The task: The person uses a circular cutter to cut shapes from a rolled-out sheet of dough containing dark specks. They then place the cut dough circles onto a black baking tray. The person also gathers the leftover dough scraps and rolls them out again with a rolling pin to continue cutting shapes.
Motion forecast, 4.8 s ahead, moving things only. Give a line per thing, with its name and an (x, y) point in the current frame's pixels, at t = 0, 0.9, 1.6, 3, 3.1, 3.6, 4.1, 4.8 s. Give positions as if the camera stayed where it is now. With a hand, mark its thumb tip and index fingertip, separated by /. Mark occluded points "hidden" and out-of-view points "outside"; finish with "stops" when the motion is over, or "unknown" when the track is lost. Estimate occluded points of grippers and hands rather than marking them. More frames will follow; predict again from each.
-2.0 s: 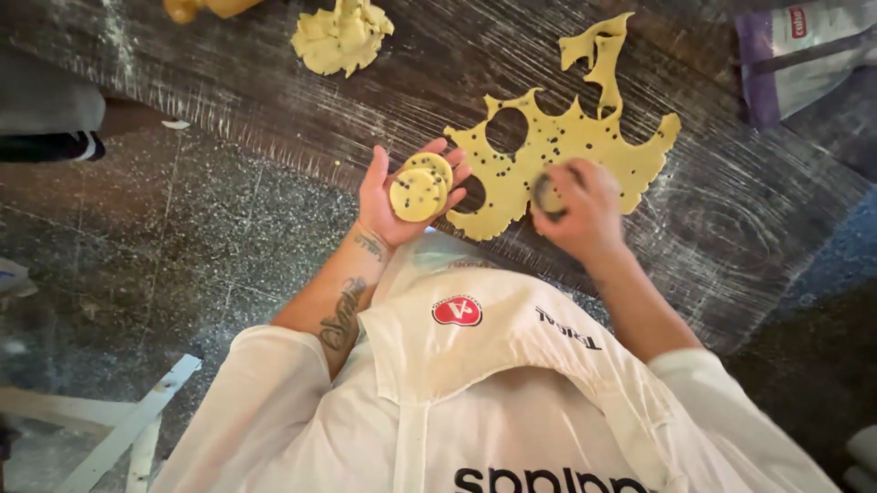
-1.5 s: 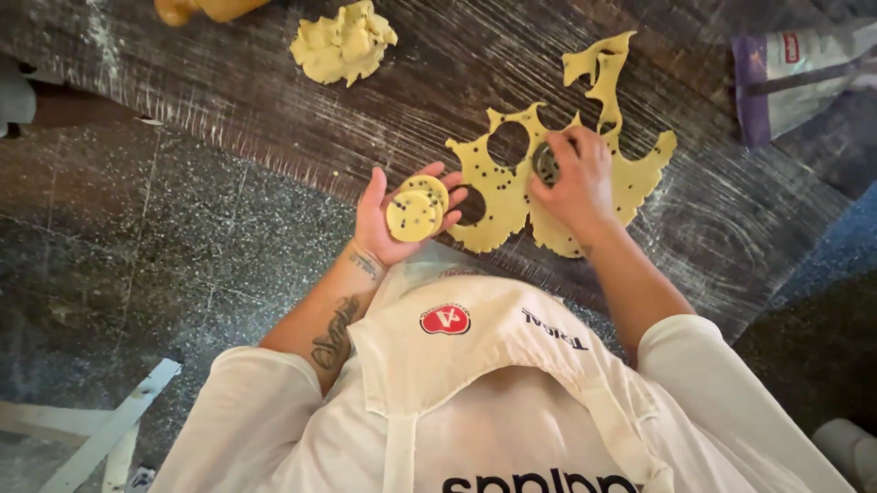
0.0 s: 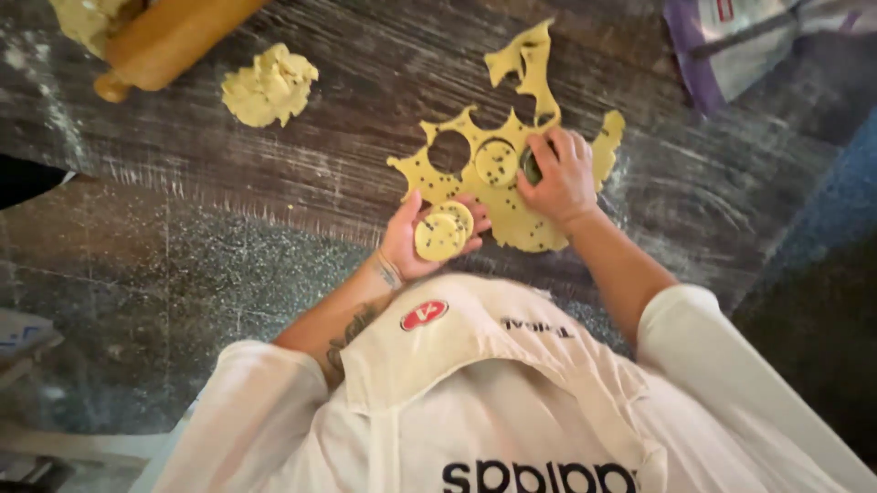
round metal cutter: (534, 164) (651, 236) (651, 236) (651, 236) (651, 236) (651, 236) (651, 236) (578, 179)
stack of speckled dough circles: (443, 231) (437, 234) (457, 222) (414, 227) (415, 226) (421, 222) (473, 221) (456, 217)
speckled dough circle: hidden (539, 166) (501, 211) (416, 232) (417, 230) (425, 227) hidden hidden
speckled dough circle: (496, 162) (496, 162) (496, 162) (494, 163) (494, 163) (494, 169) (475, 227) (459, 222)
left hand: (416, 193)/(470, 199) (404, 188)/(464, 193) (431, 180)/(483, 188) (377, 183)/(439, 187) (378, 182)/(438, 186) (388, 178)/(446, 184) (444, 165)/(506, 179) (423, 168)/(487, 177)
right hand: (519, 176)/(528, 142) (544, 183)/(554, 159) (519, 213)/(525, 199) (495, 174)/(509, 152) (495, 172)/(509, 156) (503, 174)/(507, 165) (548, 209)/(564, 187) (555, 187)/(576, 152)

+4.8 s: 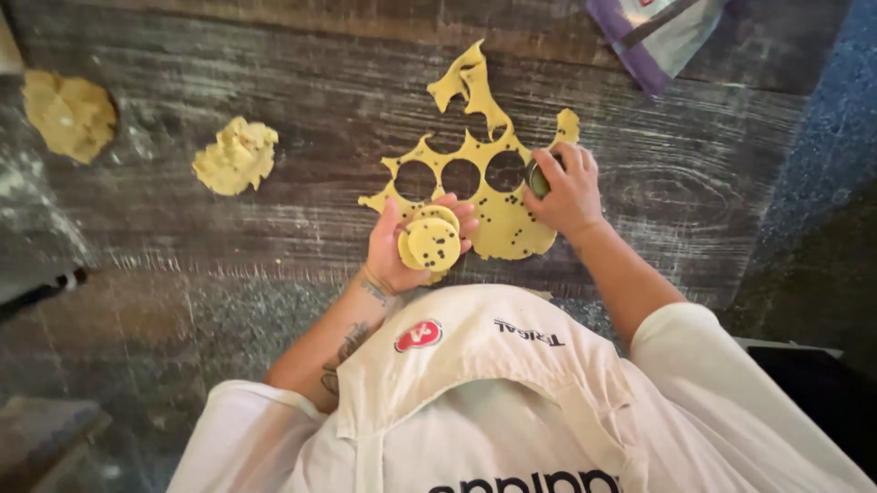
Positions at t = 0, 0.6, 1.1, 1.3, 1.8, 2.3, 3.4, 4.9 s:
round metal cutter: (543, 178) (633, 208) (660, 206) (670, 207) hidden hidden hidden hidden
stack of speckled dough circles: (430, 240) (430, 236) (437, 239) (434, 247) (396, 371) outside outside outside
speckled dough circle: (434, 244) (434, 241) (440, 243) (438, 250) (399, 362) outside outside outside
speckled dough circle: hidden (597, 191) (597, 191) (584, 185) (551, 170) (240, 479) outside outside
left hand: (388, 201)/(452, 196) (388, 197)/(451, 192) (393, 196)/(458, 194) (398, 206)/(452, 201) (338, 369)/(380, 343) outside outside outside
right hand: (525, 189)/(535, 153) (618, 210)/(649, 178) (624, 207)/(664, 173) (584, 205)/(592, 171) (558, 160)/(552, 151) (247, 432)/(222, 424) outside outside

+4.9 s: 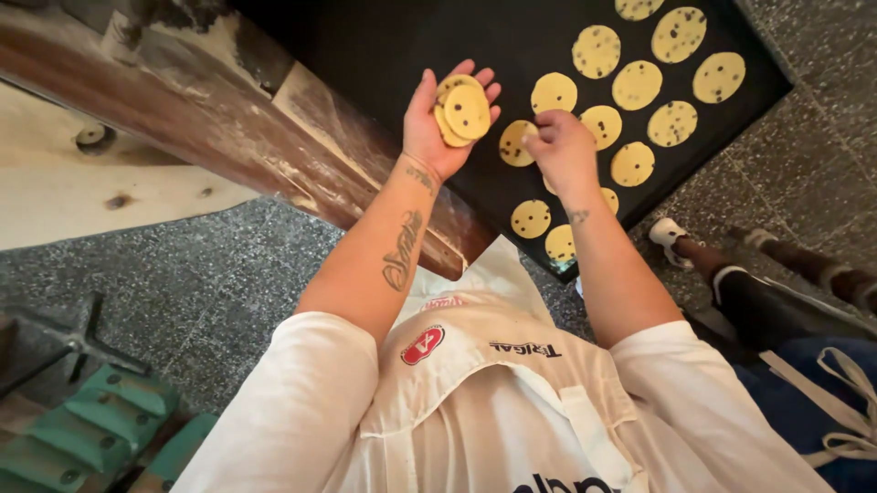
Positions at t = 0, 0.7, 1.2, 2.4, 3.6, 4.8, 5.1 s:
stack of speckled dough circles: (462, 111) (488, 145) (464, 109) (477, 126) (458, 98) (506, 57) hidden
speckled dough circle: (467, 111) (496, 154) (494, 191) (485, 187) stops
speckled dough circle: hidden hidden (460, 117) (473, 137) (446, 158) stops
speckled dough circle: hidden hidden hidden hidden (457, 95) (506, 57) (511, 51)
left hand: (428, 73)/(471, 66) (467, 92)/(514, 109) (427, 60)/(484, 61) (468, 95)/(488, 83) (454, 95)/(455, 85) (527, 124)/(529, 55) (495, 69)/(510, 44)
right hand: (526, 137)/(534, 126) (501, 155)/(509, 140) (502, 191)/(503, 182) (488, 145)/(499, 142) (479, 130)/(481, 123) (601, 78)/(599, 68) (566, 73)/(565, 58)

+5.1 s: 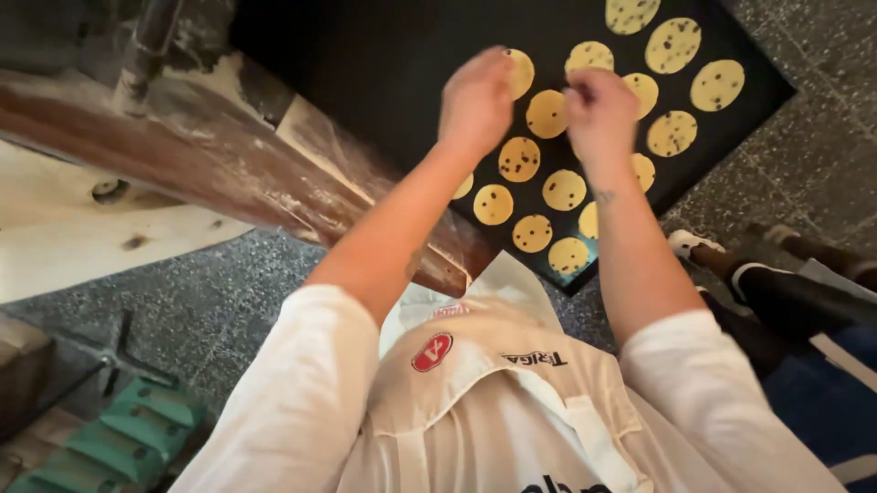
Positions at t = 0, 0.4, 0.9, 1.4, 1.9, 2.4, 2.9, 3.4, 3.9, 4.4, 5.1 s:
speckled dough circle: (514, 74) (502, 78) (569, 325) (525, 442) (532, 146) (499, 67) stops
left hand: (499, 92)/(513, 67) (416, 215)/(422, 204) (529, 314)/(548, 271) (524, 450)/(531, 430) (318, 274)/(319, 266) (311, 232)/(308, 221) (318, 236)/(312, 221) (314, 231)/(308, 219) stops
right hand: (569, 93)/(568, 78) (518, 78)/(514, 73) (573, 338)/(608, 320) (532, 425)/(544, 413) (540, 149)/(545, 136) (447, 109)/(504, 63) (443, 107)/(498, 51) (442, 110)/(498, 55) (497, 98)/(525, 68) (443, 123)/(499, 71) (526, 121)/(532, 106)

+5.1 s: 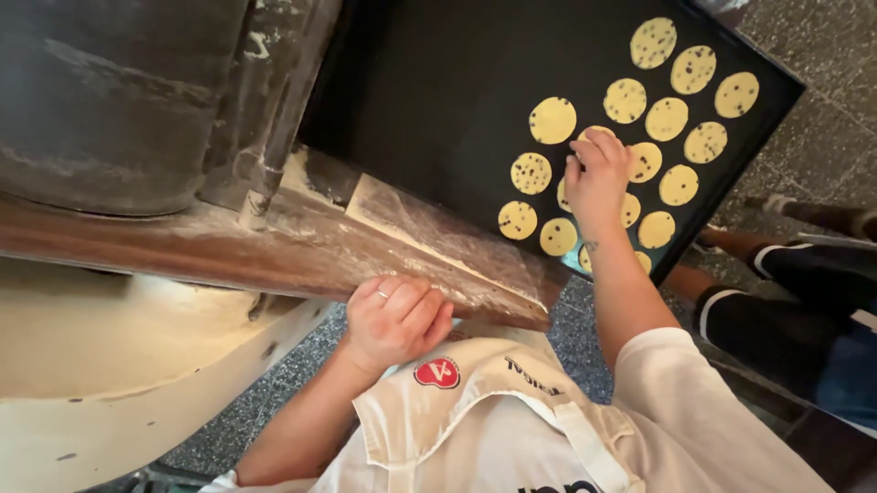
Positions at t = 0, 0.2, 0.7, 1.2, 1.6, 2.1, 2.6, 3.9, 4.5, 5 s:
speckled dough circle: (552, 120) (552, 120) (552, 120) (552, 120) (550, 117) (552, 119) (549, 119) (594, 198) hidden hidden
left hand: (450, 304)/(440, 296) (450, 304)/(441, 297) (449, 305)/(440, 299) (448, 309)/(438, 300) (448, 306)/(436, 301) (449, 307)/(438, 302) (449, 304)/(438, 299) (442, 299)/(437, 284) outside/(537, 484) outside
right hand: (569, 156)/(574, 142) (554, 157)/(560, 146) (498, 201)/(526, 164) (528, 210)/(533, 198) (538, 136)/(560, 89) (561, 108)/(565, 98) (572, 115)/(566, 119) (563, 404)/(568, 397) outside outside

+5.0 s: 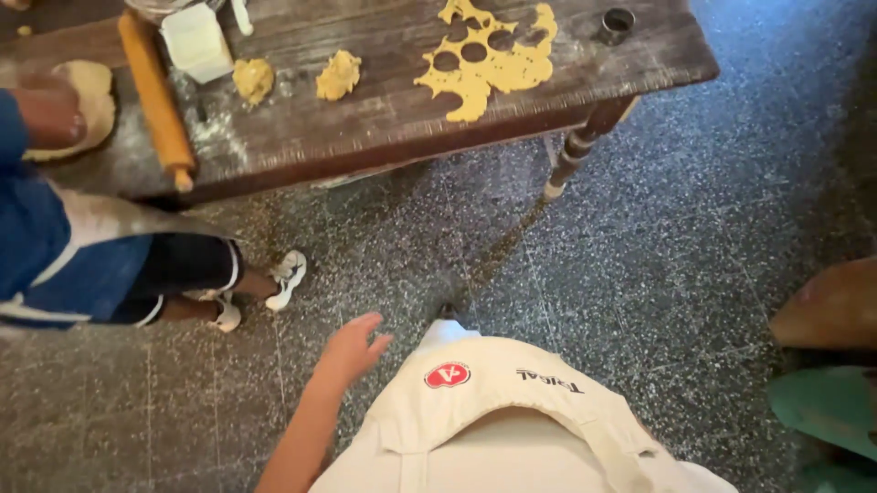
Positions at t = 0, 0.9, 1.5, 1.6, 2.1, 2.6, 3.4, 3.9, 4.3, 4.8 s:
ragged strip of dough scraps: (469, 19) (469, 19) (471, 37) (467, 34) (430, 39) (412, 46) (363, 52) hidden hidden hidden
pale lump of dough scraps: (338, 75) (338, 75) (338, 75) (338, 75) (338, 75) (338, 75) (343, 85) (397, 49) (383, 16) (397, 58)
left hand: (388, 339)/(380, 322) (528, 106)/(526, 81) (554, 102)/(544, 76) (537, 94)/(528, 74) (477, 85)/(469, 71) (431, 71)/(415, 67) (370, 76)/(353, 66) (422, 40)/(409, 28) (387, 15)/(377, 8) (421, 63)/(412, 38)
right hand: (607, 397)/(609, 407) (561, 72)/(563, 71) (489, 60)/(483, 41) (481, 62)/(477, 40) (448, 48)/(442, 35) (420, 68)/(421, 61) (429, 18)/(428, 18) (480, 22)/(476, 15) (464, 14)/(459, 10) (476, 30)/(471, 20)

